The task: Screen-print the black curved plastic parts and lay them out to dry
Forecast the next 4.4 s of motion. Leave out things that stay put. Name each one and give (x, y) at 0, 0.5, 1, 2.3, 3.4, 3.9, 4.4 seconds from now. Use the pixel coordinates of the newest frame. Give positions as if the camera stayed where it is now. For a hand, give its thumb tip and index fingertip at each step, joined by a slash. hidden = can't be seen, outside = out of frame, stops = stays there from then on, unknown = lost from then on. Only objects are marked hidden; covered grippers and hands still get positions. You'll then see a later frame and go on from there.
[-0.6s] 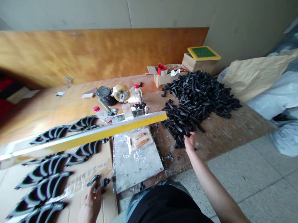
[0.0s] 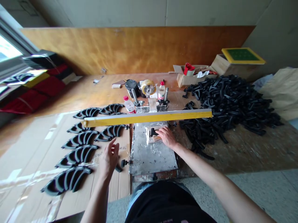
hinged screen-printing frame: (150, 117) (151, 119) hidden (157, 126) (149, 114) (153, 115) (155, 145)
small wooden squeegee: (153, 105) (153, 105) (154, 114) (148, 105) (148, 105) (148, 105) (149, 116)
black curved plastic part: (156, 132) (153, 133) hidden hidden (111, 166) stops
black curved plastic part: hidden hidden hidden hidden (182, 127) (154, 134) hidden
left hand: (118, 144)/(116, 139) (109, 118)/(121, 116) unknown
right hand: (157, 135)/(154, 133) (150, 137)/(149, 131) (155, 118)/(154, 110) (170, 116)/(169, 117) (182, 131)/(180, 123) (160, 136)/(157, 133) (152, 119)/(149, 113)

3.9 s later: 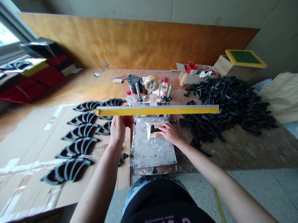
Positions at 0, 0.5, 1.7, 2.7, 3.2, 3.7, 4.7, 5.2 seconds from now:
hinged screen-printing frame: (156, 111) (156, 141) hidden (154, 111) (154, 111) (155, 140) (155, 140) (157, 106)
small wooden squeegee: (153, 100) (154, 111) (155, 102) (155, 102) (155, 102) (155, 102) (154, 122) (157, 101)
black curved plastic part: (156, 129) hidden hidden (106, 165) (106, 163) (107, 161) stops
black curved plastic part: hidden hidden hidden (187, 122) (156, 129) hidden hidden (157, 129)
left hand: (120, 110)/(131, 114) (136, 141)/(133, 136) unknown
right hand: (161, 132)/(158, 129) (154, 115)/(152, 109) (173, 106)/(172, 103) (187, 123)/(185, 121) (157, 132)/(154, 127) (172, 118)/(171, 115) (155, 126)/(152, 123) (170, 118)/(170, 115)

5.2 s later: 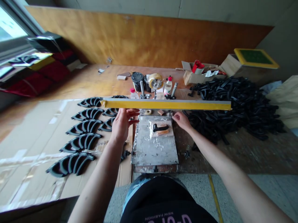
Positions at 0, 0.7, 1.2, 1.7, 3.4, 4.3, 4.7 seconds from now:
hinged screen-printing frame: (163, 105) (160, 109) (160, 109) (161, 139) (164, 116) (160, 109) (160, 109)
black curved plastic part: (123, 149) (123, 149) (123, 149) hidden hidden (118, 147) (121, 135)
black curved plastic part: (119, 153) (119, 153) (119, 153) hidden hidden (111, 154) (114, 137)
black curved plastic part: (110, 156) (110, 156) (110, 156) hidden hidden (106, 161) (108, 141)
black curved plastic part: (160, 128) (106, 171) (113, 163) hidden hidden (99, 167) (100, 144)
black curved plastic part: hidden (203, 127) (161, 129) hidden (161, 128) (117, 142) (99, 147)
left hand: (124, 107)/(132, 107) (109, 165)/(116, 167) (119, 128)/(121, 133) (129, 129)/(135, 128) (124, 109)/(132, 108) unknown
right hand: (174, 117)/(174, 115) (198, 127)/(199, 126) (165, 131)/(163, 129) unknown

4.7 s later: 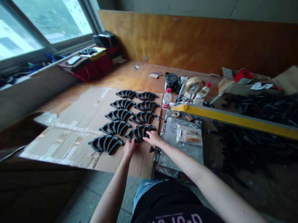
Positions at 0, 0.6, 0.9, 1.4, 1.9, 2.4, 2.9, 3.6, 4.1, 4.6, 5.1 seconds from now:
hinged screen-printing frame: (226, 121) (226, 121) (226, 121) (226, 121) (208, 152) (193, 147) (197, 147) (230, 125) (234, 119) (234, 119) (212, 150)
small wooden squeegee: (237, 112) (237, 112) (237, 112) (237, 112) (237, 112) (216, 139) (217, 135) (219, 109) stops
black curved plastic part: hidden (231, 156) (227, 151) (192, 135) hidden hidden hidden (193, 135) (142, 154) (157, 159) (157, 159)
black curved plastic part: hidden hidden hidden hidden hidden hidden hidden hidden (249, 151) (199, 137) hidden
right hand: (143, 139)/(146, 133) (228, 159)/(232, 156) (223, 154)/(223, 150) (187, 139)/(187, 132) unknown

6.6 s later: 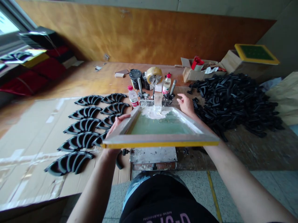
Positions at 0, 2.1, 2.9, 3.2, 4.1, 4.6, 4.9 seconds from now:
hinged screen-printing frame: (159, 126) (158, 139) (156, 137) (157, 137) (159, 106) stops
small wooden squeegee: (158, 100) (158, 100) (155, 124) (157, 122) (157, 94) stops
black curved plastic part: hidden hidden hidden hidden (150, 130) (106, 165) (107, 165)
black curved plastic part: hidden hidden hidden hidden (199, 146) (198, 147) (183, 140)
left hand: (118, 117)/(129, 116) (130, 134)/(133, 132) (136, 140)/(135, 136) (136, 140)/(134, 135) (148, 136)/(152, 138) (110, 165)/(113, 175) unknown

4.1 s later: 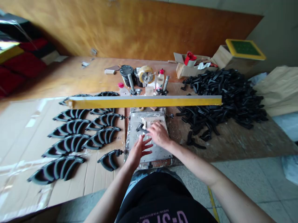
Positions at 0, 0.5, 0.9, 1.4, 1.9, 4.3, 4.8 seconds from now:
hinged screen-printing frame: (147, 102) (147, 102) (147, 102) (156, 104) (149, 136) (147, 101) (147, 101)
black curved plastic part: (143, 129) (98, 168) stops
black curved plastic part: (193, 142) (192, 142) (177, 136) (148, 126) hidden hidden hidden
black curved plastic part: hidden hidden hidden hidden hidden (195, 141) (150, 125)
left hand: (142, 134)/(146, 136) (104, 166)/(106, 176) unknown
right hand: (147, 135)/(147, 134) (188, 133)/(191, 131) unknown

